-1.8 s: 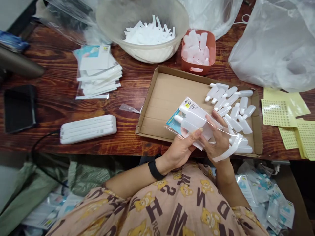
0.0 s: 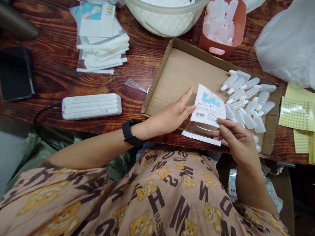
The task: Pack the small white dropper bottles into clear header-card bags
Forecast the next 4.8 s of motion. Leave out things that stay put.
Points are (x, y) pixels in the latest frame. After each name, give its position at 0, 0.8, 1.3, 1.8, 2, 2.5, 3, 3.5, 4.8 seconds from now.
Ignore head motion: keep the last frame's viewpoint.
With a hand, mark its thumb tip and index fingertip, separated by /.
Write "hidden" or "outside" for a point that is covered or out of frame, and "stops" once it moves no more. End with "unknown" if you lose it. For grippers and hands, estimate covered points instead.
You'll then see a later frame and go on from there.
clear header-card bag with bottles: (207, 113) (208, 116) (203, 102) (199, 105) (198, 102) (199, 95) (186, 79) (187, 80) (183, 83)
left hand: (199, 108)/(201, 95) (198, 120)/(205, 108) (196, 121)/(205, 110) (194, 114)/(198, 101) (193, 113)/(197, 95) (192, 112)/(201, 93) (178, 89)/(185, 72) (184, 97)/(193, 82) (177, 91)/(185, 80)
right hand: (220, 127)/(217, 118) (221, 130)/(217, 125) (193, 135)/(194, 134) (186, 130)/(191, 132) (185, 129)/(190, 128) (188, 128)/(193, 128) (191, 145)/(193, 146) (181, 111)/(185, 113) outside

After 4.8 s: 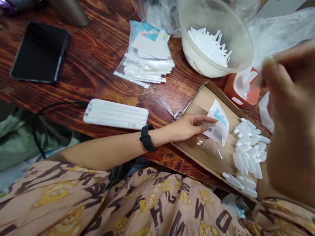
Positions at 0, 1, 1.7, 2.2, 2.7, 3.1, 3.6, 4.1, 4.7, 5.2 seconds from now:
clear header-card bag with bottles: (217, 125) (228, 144) (232, 163) (228, 167) (233, 166) (237, 169) (232, 164) (229, 165) (233, 166) (231, 167)
left hand: (210, 129)/(218, 123) (219, 148)/(220, 133) (229, 170)/(229, 153) (222, 165)/(221, 150) (226, 164)/(230, 156) (231, 175)/(233, 157) (225, 176)/(227, 151) (222, 170)/(229, 161) (223, 183)/(234, 171) (227, 188)/(238, 176)
right hand: (260, 65)/(258, 64) (239, 159)/(240, 157) (240, 182)/(246, 183) (236, 187)/(241, 187) (241, 188)/(247, 192) (242, 186)/(258, 193) (238, 185)/(245, 188) (236, 186)/(240, 186) (226, 186)/(229, 187) (226, 177)/(226, 180)

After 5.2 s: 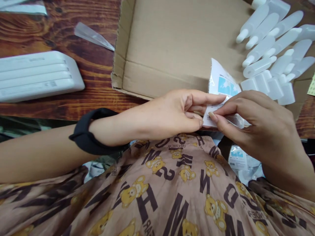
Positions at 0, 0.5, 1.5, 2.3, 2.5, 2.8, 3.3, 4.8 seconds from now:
clear header-card bag with bottles: (224, 95) (225, 93) (224, 87) (227, 96) (222, 105) (217, 124) (257, 120) (220, 154)
left hand: (217, 129)/(238, 107) (219, 126)/(236, 103) (205, 113)/(218, 82) (215, 110)/(219, 87) (208, 104)/(213, 93) (244, 91)/(268, 54) (279, 121)/(259, 110) (217, 158)/(222, 145)
right hand: (218, 114)/(219, 119) (216, 115)/(218, 118) (277, 118)/(281, 97) (256, 124)/(256, 137) (252, 126)/(252, 136) (247, 154)/(258, 165) (280, 132)/(282, 116) (248, 156)/(236, 155)

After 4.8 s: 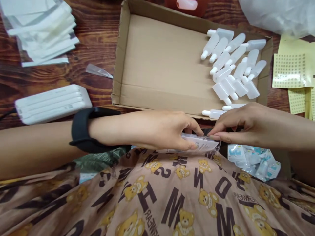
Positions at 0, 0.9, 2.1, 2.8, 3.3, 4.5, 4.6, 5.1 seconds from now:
clear header-card bag with bottles: (197, 144) (189, 146) (187, 145) (202, 91) (200, 103) (191, 101) (193, 105) (201, 119)
left hand: (195, 147)/(202, 138) (195, 140)/(204, 148) (196, 140)/(202, 147) (212, 134)/(206, 111) (200, 110)/(209, 107) (191, 110)/(199, 113) (193, 113)/(201, 114) (213, 146)/(217, 120)
right hand: (213, 139)/(209, 142) (204, 136)/(207, 133) (199, 132)/(200, 129) (235, 90)/(243, 104) (232, 99)/(229, 109) unknown

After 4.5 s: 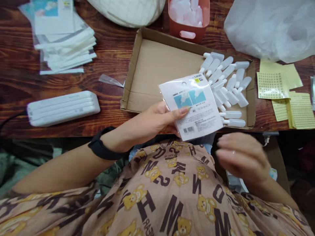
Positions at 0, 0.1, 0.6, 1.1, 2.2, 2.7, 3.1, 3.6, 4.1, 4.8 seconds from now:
clear header-card bag with bottles: (190, 107) (192, 111) (199, 124) (241, 161) hidden hidden hidden hidden hidden hidden
pair of white dropper bottles: hidden hidden hidden hidden hidden hidden hidden (208, 63) (208, 63) (194, 63)
left hand: (193, 111)/(198, 115) (194, 114)/(200, 116) (212, 143)/(214, 123) (194, 118)/(194, 117) unknown

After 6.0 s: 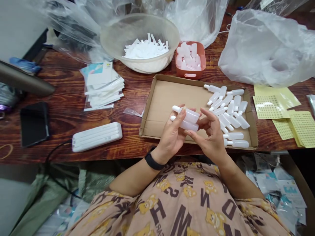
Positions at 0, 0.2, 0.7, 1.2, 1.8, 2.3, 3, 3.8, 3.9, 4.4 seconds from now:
clear header-card bag: (98, 73) (98, 73) (98, 73) (95, 77) (155, 92) (177, 103) (172, 112) (181, 115) stops
pair of white dropper bottles: (187, 120) (185, 119) (194, 124) (193, 127) (195, 118) (199, 119) (191, 132) (186, 124) (183, 122) (182, 118)
left hand: (183, 105)/(184, 105) (186, 111)/(186, 109) (81, 63)/(68, 67) (98, 83)/(86, 86) (150, 102)/(140, 89) (180, 116)/(183, 119) (166, 114)/(171, 110) (192, 121)/(185, 107) (195, 125)/(192, 113) (188, 117)/(181, 104)
right hand: (187, 131)/(198, 109) (188, 128)/(195, 107) (194, 126)/(195, 118) (193, 128)/(195, 120) (196, 124)/(200, 115) (199, 126)/(205, 117) (192, 134)/(192, 123) (191, 138)/(198, 119) (191, 136)/(198, 119) (188, 133)/(195, 116)

